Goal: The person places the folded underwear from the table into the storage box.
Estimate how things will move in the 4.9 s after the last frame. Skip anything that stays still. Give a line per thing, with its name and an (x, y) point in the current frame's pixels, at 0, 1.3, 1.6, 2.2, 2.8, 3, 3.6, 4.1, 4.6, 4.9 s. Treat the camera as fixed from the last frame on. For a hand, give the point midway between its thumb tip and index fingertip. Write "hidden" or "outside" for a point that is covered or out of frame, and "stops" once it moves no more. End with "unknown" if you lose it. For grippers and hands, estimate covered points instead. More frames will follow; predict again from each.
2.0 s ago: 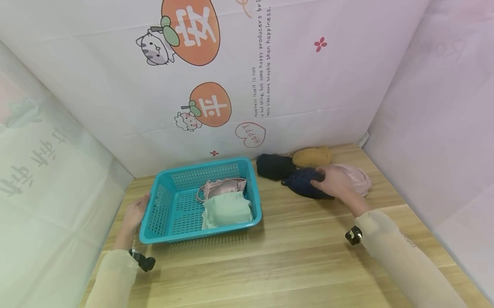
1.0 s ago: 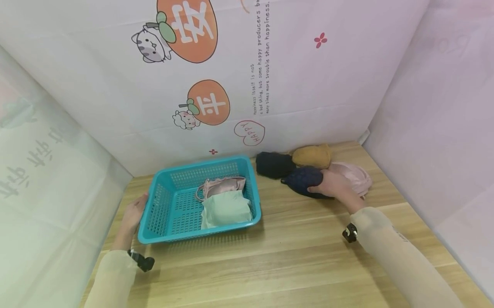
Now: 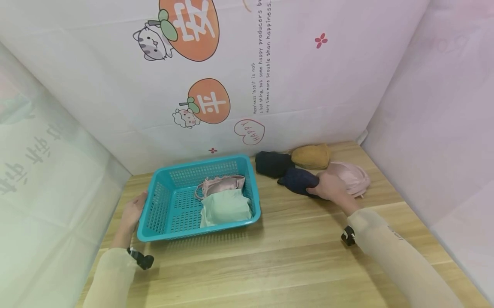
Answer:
navy blue folded bra: (299, 181) (298, 180) (298, 179) (297, 175) (293, 169) (291, 168) (282, 164) (278, 163) (271, 160) (263, 159)
right hand: (317, 187) (316, 188) (316, 187) (315, 183) (310, 179) (307, 177) (299, 173) (294, 171) (288, 168) (281, 168)

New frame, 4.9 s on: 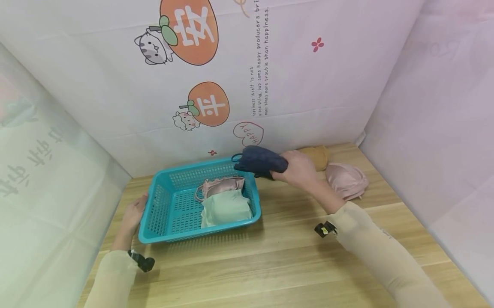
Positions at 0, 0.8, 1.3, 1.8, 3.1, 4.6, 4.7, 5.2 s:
navy blue folded bra: (262, 160) (238, 166) (226, 175) (214, 182) (188, 209) (191, 218) stops
right hand: (280, 169) (259, 174) (248, 180) (234, 186) (209, 210) (218, 211) (220, 210) (229, 207)

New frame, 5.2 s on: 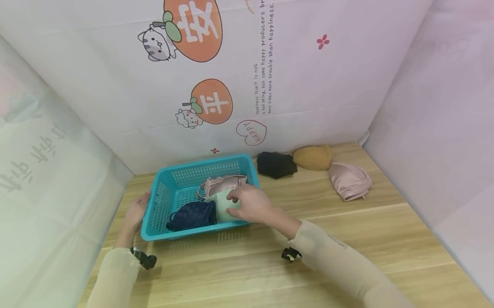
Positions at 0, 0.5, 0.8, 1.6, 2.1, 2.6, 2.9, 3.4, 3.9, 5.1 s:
right hand: (232, 205) (246, 200) (254, 198) (276, 190) (291, 185) (299, 181) (306, 178) (315, 176) (326, 173) (338, 168)

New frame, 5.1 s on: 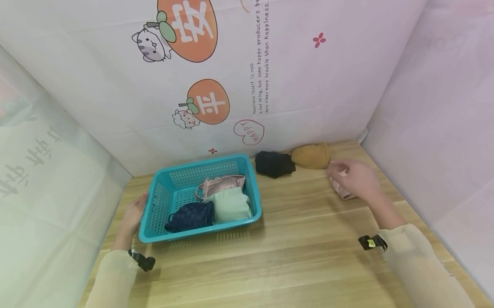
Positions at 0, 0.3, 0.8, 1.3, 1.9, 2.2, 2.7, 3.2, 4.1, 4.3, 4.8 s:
right hand: (336, 167) (342, 168) (349, 168) (352, 169) (354, 171) (356, 174) (355, 177) (354, 180) (351, 187) stops

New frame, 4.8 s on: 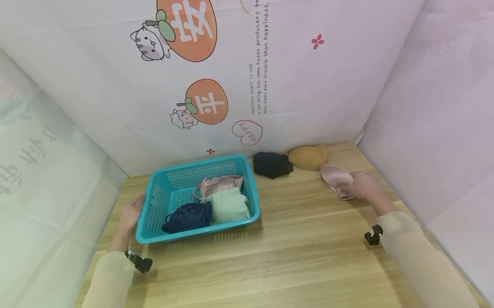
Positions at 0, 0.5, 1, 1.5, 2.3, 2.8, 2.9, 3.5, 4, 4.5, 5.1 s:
pale pink satin folded bra: (339, 181) (336, 177) (326, 171) (313, 167) (294, 162) (283, 161) (280, 161) (266, 160) (251, 161) (235, 163) (217, 166)
right hand: (349, 187) (345, 183) (337, 178) (326, 175) (306, 169) (297, 168) (295, 168) (282, 168) (266, 169) (254, 169) (236, 171)

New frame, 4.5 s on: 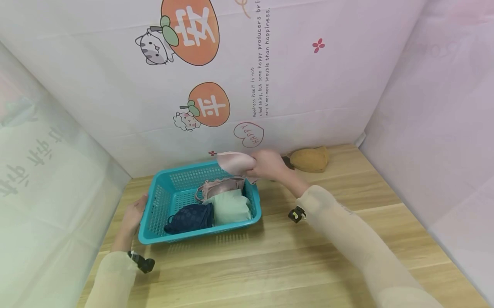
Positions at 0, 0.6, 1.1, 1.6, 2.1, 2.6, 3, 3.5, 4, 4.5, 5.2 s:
pale pink satin folded bra: (237, 164) (219, 167) (205, 171) (196, 174) (191, 175) (203, 193) stops
right hand: (255, 171) (238, 173) (224, 175) (214, 176) (208, 177) (204, 178) (210, 178) (217, 174) (225, 170) (235, 164) (252, 159)

